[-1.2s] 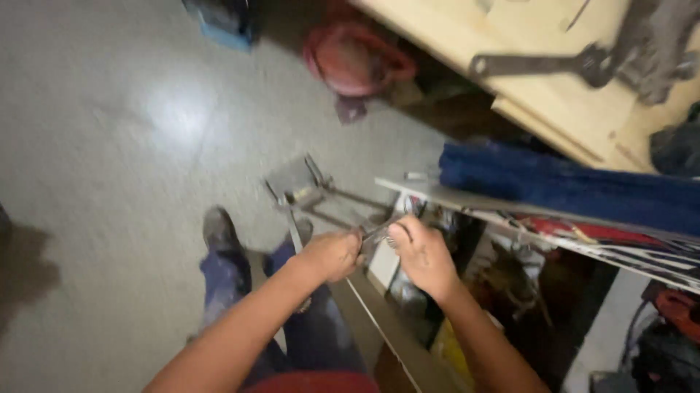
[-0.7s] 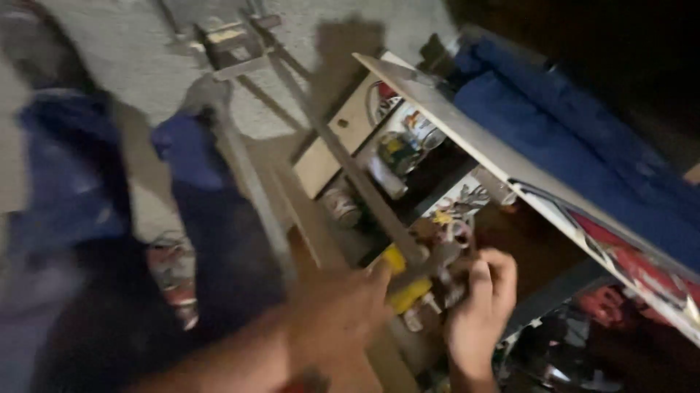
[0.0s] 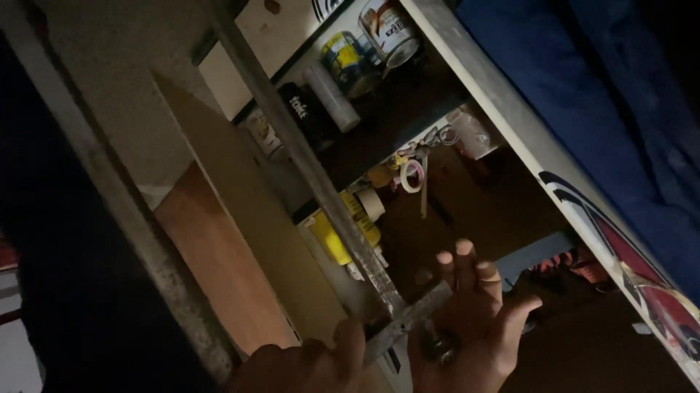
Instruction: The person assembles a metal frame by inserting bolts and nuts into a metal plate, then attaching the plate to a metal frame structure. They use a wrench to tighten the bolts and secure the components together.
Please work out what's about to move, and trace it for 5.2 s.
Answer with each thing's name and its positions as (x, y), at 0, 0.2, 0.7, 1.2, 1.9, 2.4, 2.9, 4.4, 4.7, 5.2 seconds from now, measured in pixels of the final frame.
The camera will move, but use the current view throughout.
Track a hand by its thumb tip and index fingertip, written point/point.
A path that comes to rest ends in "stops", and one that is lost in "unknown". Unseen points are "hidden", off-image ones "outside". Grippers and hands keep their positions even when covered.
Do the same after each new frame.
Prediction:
metal frame with base plate: (219, 186) (222, 188) (203, 176) (212, 146) (208, 153) (107, 123) hidden hidden hidden hidden
flat metal crossbar: (377, 344) (380, 349) (368, 333) (366, 306) (363, 301) outside outside hidden hidden hidden
dark knob bolt: (437, 345) (442, 354) (428, 353) (397, 329) (416, 383) outside outside outside outside outside
left hand: (391, 347)/(352, 349) (378, 359)/(347, 340) outside/(344, 321) (342, 352)/(342, 314) (338, 335)/(340, 315) outside/(337, 353) outside unknown
right hand: (539, 303)/(476, 273) (541, 309)/(480, 277) (504, 293)/(444, 260) (396, 330)/(401, 328) (380, 308)/(388, 319) outside outside unknown

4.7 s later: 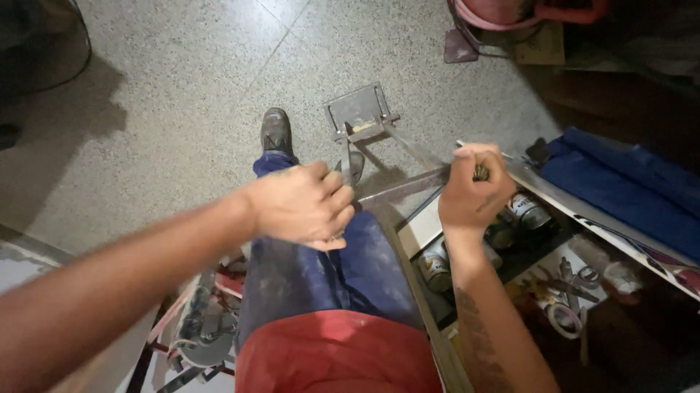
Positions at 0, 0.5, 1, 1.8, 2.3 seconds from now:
metal frame with base plate: (377, 153) (377, 147) (345, 145) (340, 150) (346, 151)
flat metal crossbar: (394, 193) (388, 188) (382, 184) (384, 183) (394, 181)
silver fluted knob bolt: (336, 231) (330, 220) (325, 220) (325, 218) (315, 218)
left hand: (348, 243)/(333, 210) (359, 232)/(304, 232) (339, 236)/(308, 208) (346, 234)/(312, 201) (334, 234)/(312, 186)

